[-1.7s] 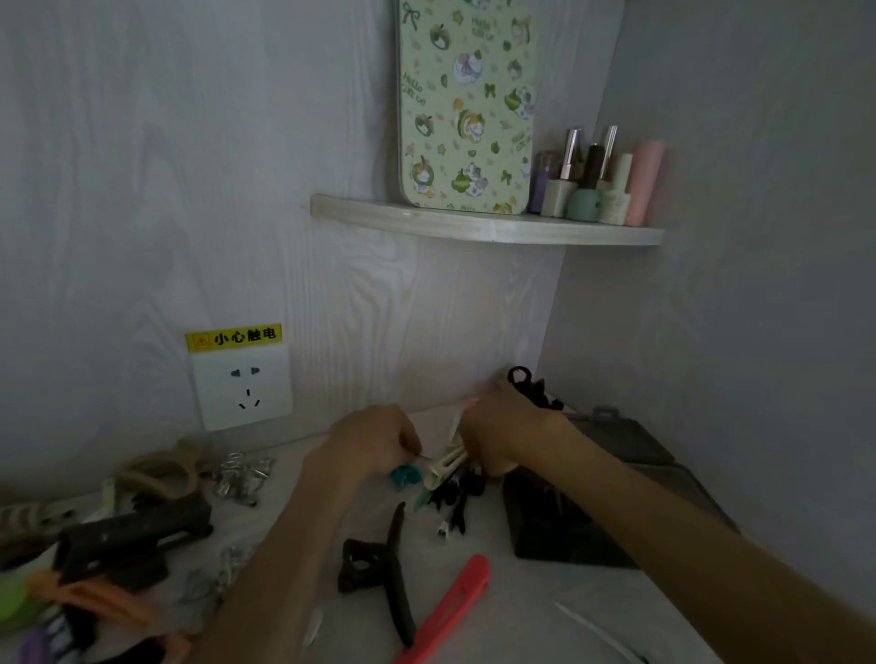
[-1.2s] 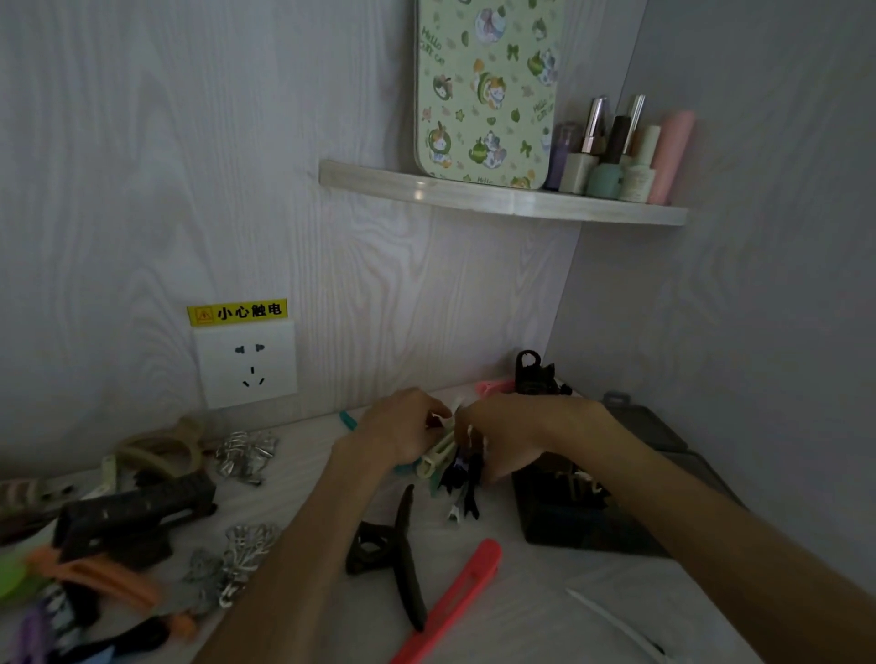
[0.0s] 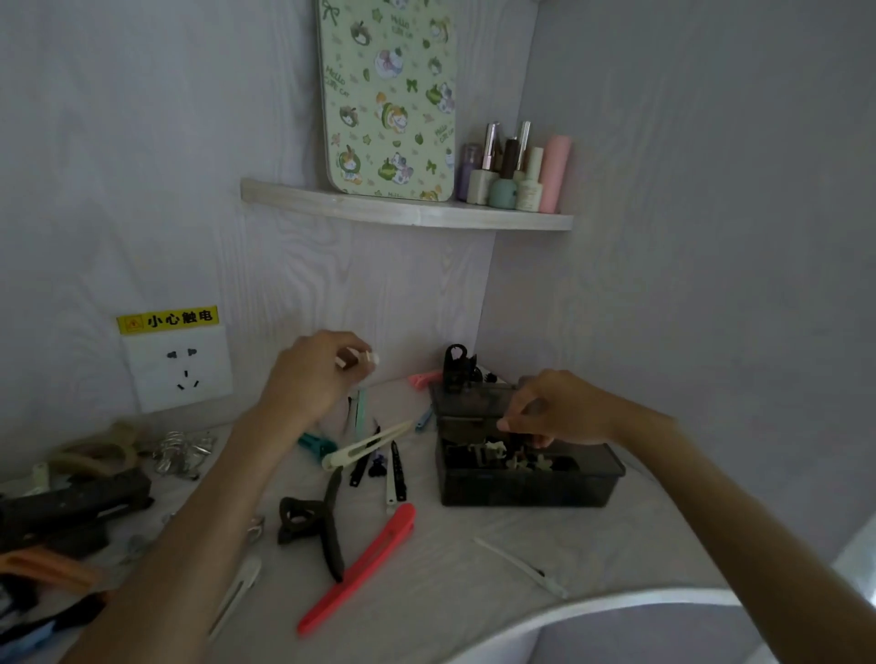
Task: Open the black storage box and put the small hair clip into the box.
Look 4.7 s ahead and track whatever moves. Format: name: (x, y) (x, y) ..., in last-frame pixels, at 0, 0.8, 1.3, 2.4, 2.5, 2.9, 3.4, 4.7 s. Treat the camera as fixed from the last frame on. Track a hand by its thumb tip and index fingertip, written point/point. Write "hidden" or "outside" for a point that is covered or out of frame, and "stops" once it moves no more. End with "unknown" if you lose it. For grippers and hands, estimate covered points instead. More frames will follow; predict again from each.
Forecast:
black translucent storage box: (524, 463) (524, 463) (524, 463) (524, 463) (524, 463) (509, 494) (507, 534) (507, 534)
long teal hair clip: (316, 445) (316, 445) (191, 440) stops
long cream hair clip: (365, 446) (365, 446) (330, 420) (282, 437) stops
large black claw clip: (460, 367) (460, 367) (460, 367) (460, 367) (460, 367) (460, 367) (461, 356) (390, 372)
small white claw clip: (364, 357) (507, 447) stops
left hand: (380, 357)/(377, 351) (425, 391)/(449, 384) (309, 469)/(320, 438) (413, 386)/(418, 390) (440, 389)/(441, 385) (427, 437)/(429, 424) (456, 374)/(442, 369) (370, 358)/(371, 363)
right hand: (497, 422)/(504, 435) (525, 401)/(519, 408) (397, 431)/(380, 421) (528, 397)/(511, 392) (520, 403)/(501, 405) (522, 426)/(497, 430) (515, 385)/(499, 371) (444, 345)/(444, 353)

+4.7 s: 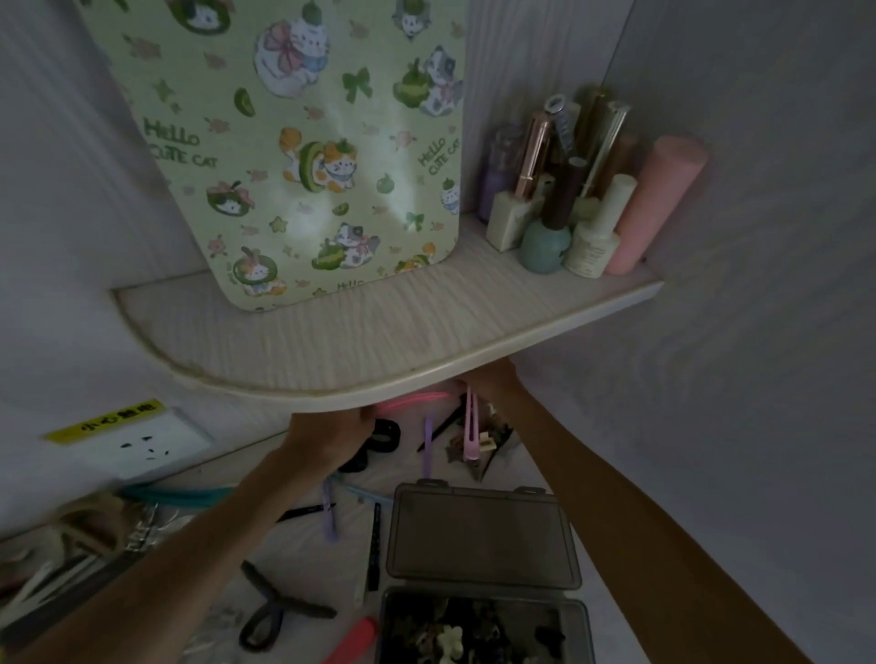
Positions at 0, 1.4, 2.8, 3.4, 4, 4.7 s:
large black claw clip: (372, 441) (346, 450) stops
small black claw clip: hidden (460, 435) (402, 477) (465, 634) hidden hidden
left hand: (359, 396)/(354, 420) (462, 471)/(460, 441) (422, 493)/(422, 472) outside/(479, 628) (426, 462)/(450, 447) (452, 428)/(458, 416)
right hand: (454, 365)/(457, 363) (466, 447)/(462, 434) (443, 409)/(454, 423) (507, 585)/(486, 567) (491, 461)/(485, 451) (469, 465)/(469, 449)

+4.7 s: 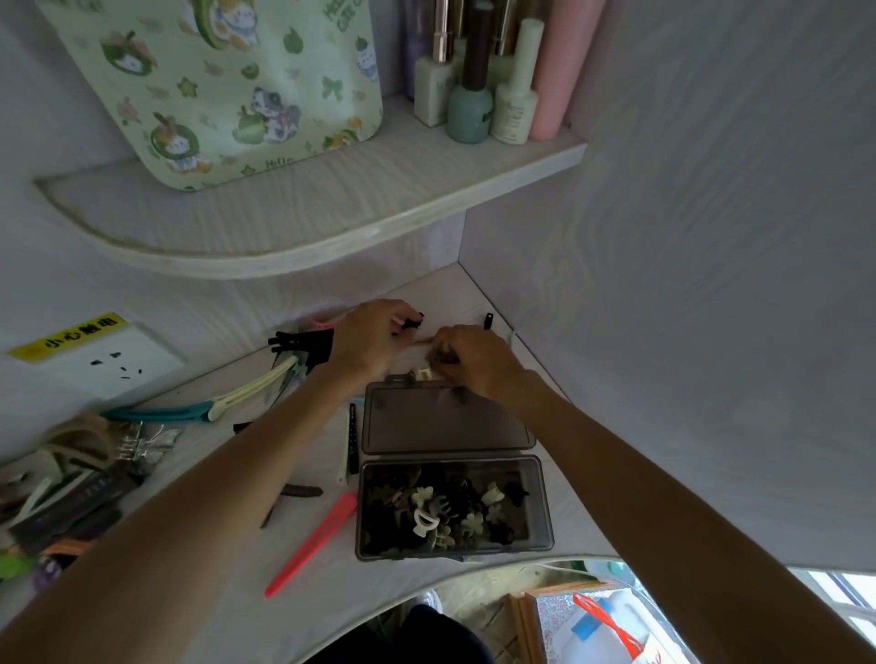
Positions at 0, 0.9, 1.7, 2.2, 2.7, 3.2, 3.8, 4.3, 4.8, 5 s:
black translucent storage box: (452, 474) (454, 470) (455, 492) (455, 492) (455, 492) (452, 487) (385, 451) (431, 405) (402, 360) (398, 355)
small cream square claw clip: (423, 374) (423, 374) (446, 339) (455, 350) (466, 477) (432, 390) stops
left hand: (415, 328)/(420, 318) (379, 411)/(374, 368) (404, 367)/(410, 347) (415, 365)/(416, 358) (416, 479)/(425, 467) (386, 492)/(345, 506) (298, 465)/(296, 438) (359, 397)/(350, 405) (375, 396)/(346, 364) (360, 384)/(341, 346)
right hand: (434, 362)/(435, 350) (485, 395)/(462, 383) (438, 348)/(441, 341) (448, 366)/(446, 344) (464, 485)/(459, 471) (510, 418)/(516, 432) (465, 425)/(471, 419) (505, 397)/(512, 390) (437, 356)/(435, 346) (434, 348)/(427, 340)

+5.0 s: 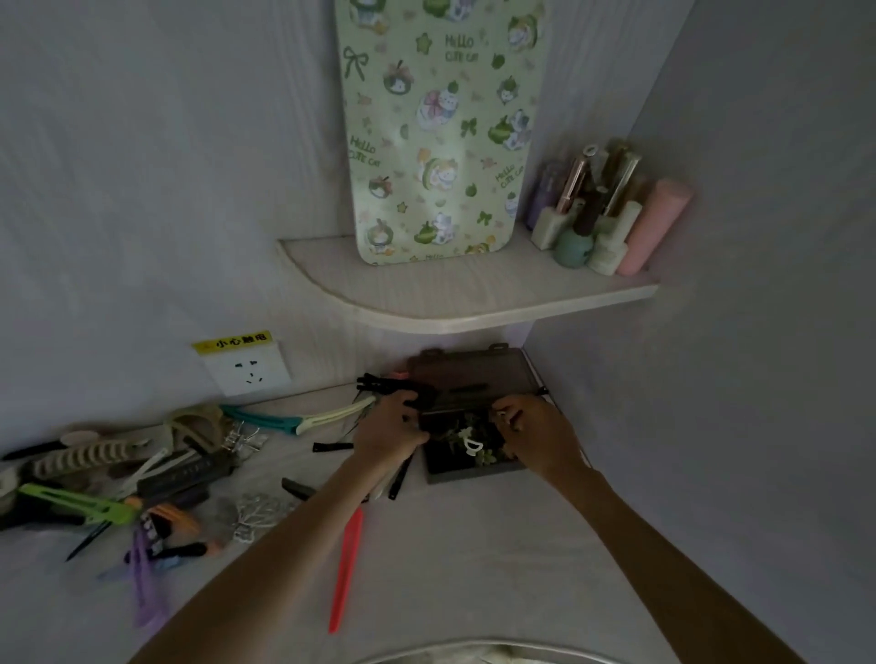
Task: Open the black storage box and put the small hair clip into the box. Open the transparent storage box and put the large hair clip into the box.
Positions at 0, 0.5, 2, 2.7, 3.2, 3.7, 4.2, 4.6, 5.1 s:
black translucent storage box: (474, 415) (380, 409) stops
left hand: (429, 433)/(417, 397) (247, 455)/(263, 439) outside outside outside outside outside outside outside
right hand: (497, 417)/(491, 409) (346, 430)/(332, 432) outside outside outside outside outside outside outside

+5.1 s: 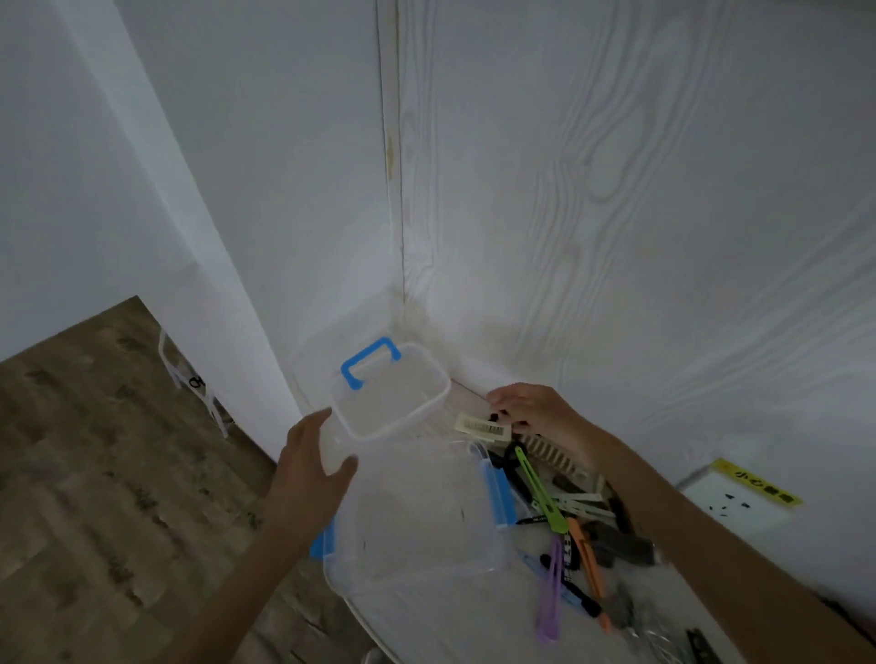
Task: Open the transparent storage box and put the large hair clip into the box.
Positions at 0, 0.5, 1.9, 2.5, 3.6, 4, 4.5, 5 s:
clear storage box with blue latches: (415, 516) (432, 520) (494, 599) (494, 599) (458, 504) (469, 483) (467, 467) (463, 472)
large cream claw clip: (483, 429) (483, 429) (475, 428) (458, 549) (436, 502) stops
large black looped claw clip: (512, 470) (512, 470) (537, 452) (522, 580) (459, 498) stops
large beige ribbed claw clip: (550, 453) (550, 453) (550, 453) (550, 453) (555, 431) (504, 450) (477, 469) (477, 469)
large dark rectangular claw clip: (623, 545) (623, 545) (623, 545) (623, 545) hidden hidden hidden (672, 565)
left hand: (355, 457)/(326, 413) (379, 485)/(381, 442) (483, 439)/(467, 415) (478, 601)/(472, 520) (389, 502)/(376, 505) (424, 485)/(405, 522) (451, 483)/(422, 481) (605, 492)/(635, 471)
right hand: (500, 411)/(487, 402) (539, 498)/(537, 469) (545, 471)/(555, 441) (513, 609)/(541, 577) (558, 446)/(579, 449) (512, 455)/(515, 439) (548, 442)/(537, 438) (646, 575)/(643, 547)

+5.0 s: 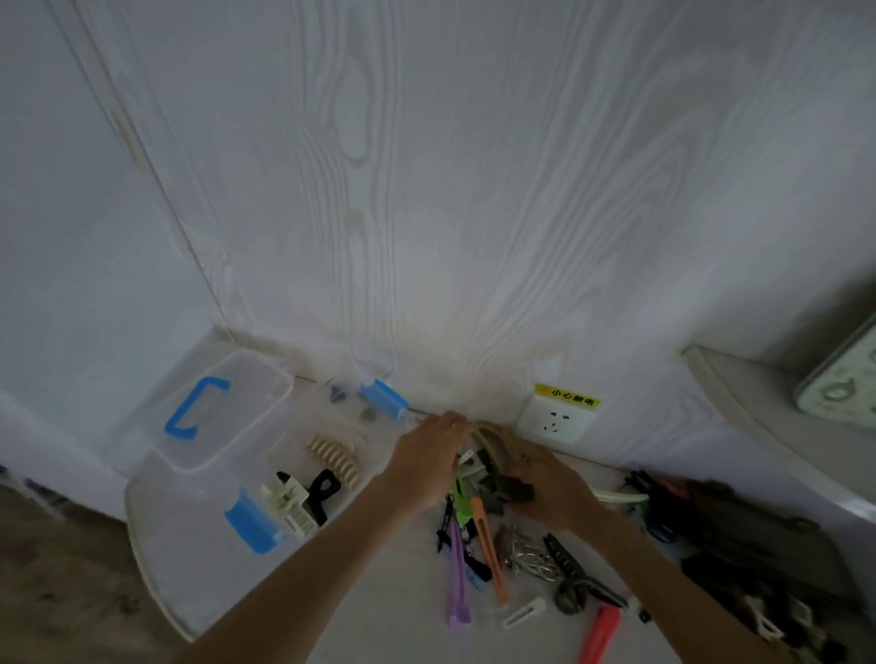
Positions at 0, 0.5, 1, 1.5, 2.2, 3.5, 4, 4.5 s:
large tan arched claw clip: (493, 445) (499, 448) (422, 409) (293, 487) (300, 494) stops
large dark rectangular claw clip: (509, 487) (538, 423) (431, 354) (333, 409) (372, 431) stops
large silver metal claw clip: (527, 555) (527, 555) (527, 555) (527, 555) (527, 555) (425, 399) (315, 467) (320, 461)
large dark brown looped claw clip: (575, 579) (575, 579) (575, 579) (575, 579) (575, 579) (469, 422) (359, 421) (354, 427)
left hand: (453, 443)/(476, 415) (472, 488)/(485, 449) (407, 430)/(398, 404) (296, 471)/(313, 440) (500, 514)/(520, 485) (423, 410)/(423, 398) (278, 477)/(321, 445) (291, 442)/(330, 422)
right hand: (500, 504)/(498, 480) (539, 449)/(538, 422) (433, 360)/(435, 342) (347, 431)/(348, 418) (584, 573)/(567, 527) (488, 421)/(480, 416) (370, 423)/(371, 411) (362, 426)/(353, 415)

